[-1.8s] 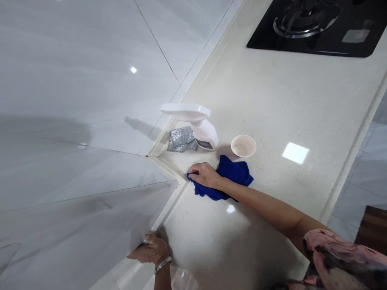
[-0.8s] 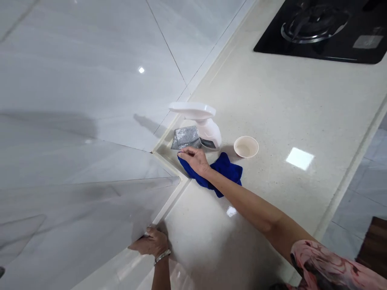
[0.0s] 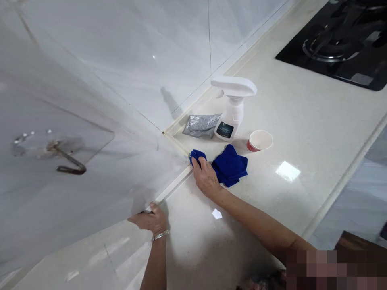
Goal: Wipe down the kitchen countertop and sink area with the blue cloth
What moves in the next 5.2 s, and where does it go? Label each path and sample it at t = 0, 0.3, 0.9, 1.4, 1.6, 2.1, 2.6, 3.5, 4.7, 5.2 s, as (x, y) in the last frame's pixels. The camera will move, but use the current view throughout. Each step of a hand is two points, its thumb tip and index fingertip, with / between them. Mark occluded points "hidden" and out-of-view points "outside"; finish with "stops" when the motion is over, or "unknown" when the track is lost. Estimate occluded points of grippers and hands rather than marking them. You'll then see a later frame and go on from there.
blue cloth: (225, 166) (219, 174) (207, 185) (213, 180) (211, 181) (206, 187) (206, 183) (184, 212) outside (147, 269)
left hand: (155, 202)/(133, 204) (156, 203)/(132, 211) (156, 200)/(138, 206) (118, 240)/(121, 229) (125, 237)/(126, 228) (127, 234)/(127, 227) (128, 228)/(129, 223) (130, 231)/(132, 223) outside unknown
right hand: (197, 167)/(192, 157) (190, 184)/(183, 173) (176, 196)/(172, 185) (191, 179)/(187, 171) (188, 180)/(187, 171) (177, 193)/(175, 183) (179, 189)/(176, 184) (158, 217)/(155, 207) (151, 281)/(151, 267) (191, 200)/(190, 196)

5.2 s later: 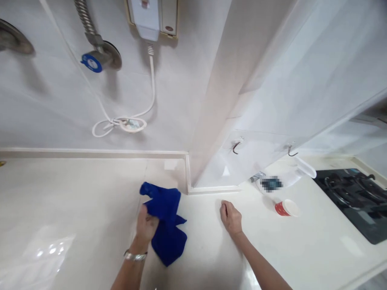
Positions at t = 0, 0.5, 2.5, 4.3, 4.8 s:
blue cloth: (177, 223) (172, 209) (164, 182) hidden (173, 194)

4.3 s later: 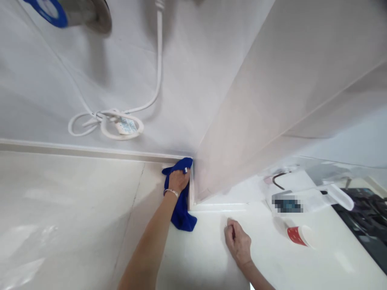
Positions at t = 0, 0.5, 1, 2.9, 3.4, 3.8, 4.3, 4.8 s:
blue cloth: hidden (171, 208) (177, 202) (179, 205) (175, 226) (172, 273) (175, 270) (170, 251)

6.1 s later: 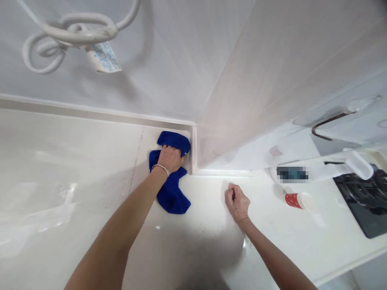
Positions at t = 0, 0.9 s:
blue cloth: (171, 177) (174, 205)
left hand: (187, 154)/(180, 156) (185, 185)/(182, 185)

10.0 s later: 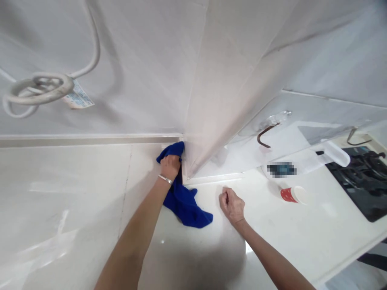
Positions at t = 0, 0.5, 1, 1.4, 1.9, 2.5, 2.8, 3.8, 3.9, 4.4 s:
blue cloth: hidden (180, 218) (208, 274) outside (224, 259) (228, 215) (225, 213) (225, 220) (223, 220) (216, 217)
right hand: (225, 194)/(223, 195) (225, 194)/(222, 194) (222, 231)/(216, 225) outside/(252, 251) (252, 220)/(245, 207) (243, 175)/(242, 172) (212, 184)/(212, 175) (229, 179)/(228, 172) (215, 181)/(215, 174) (188, 188)/(187, 179)

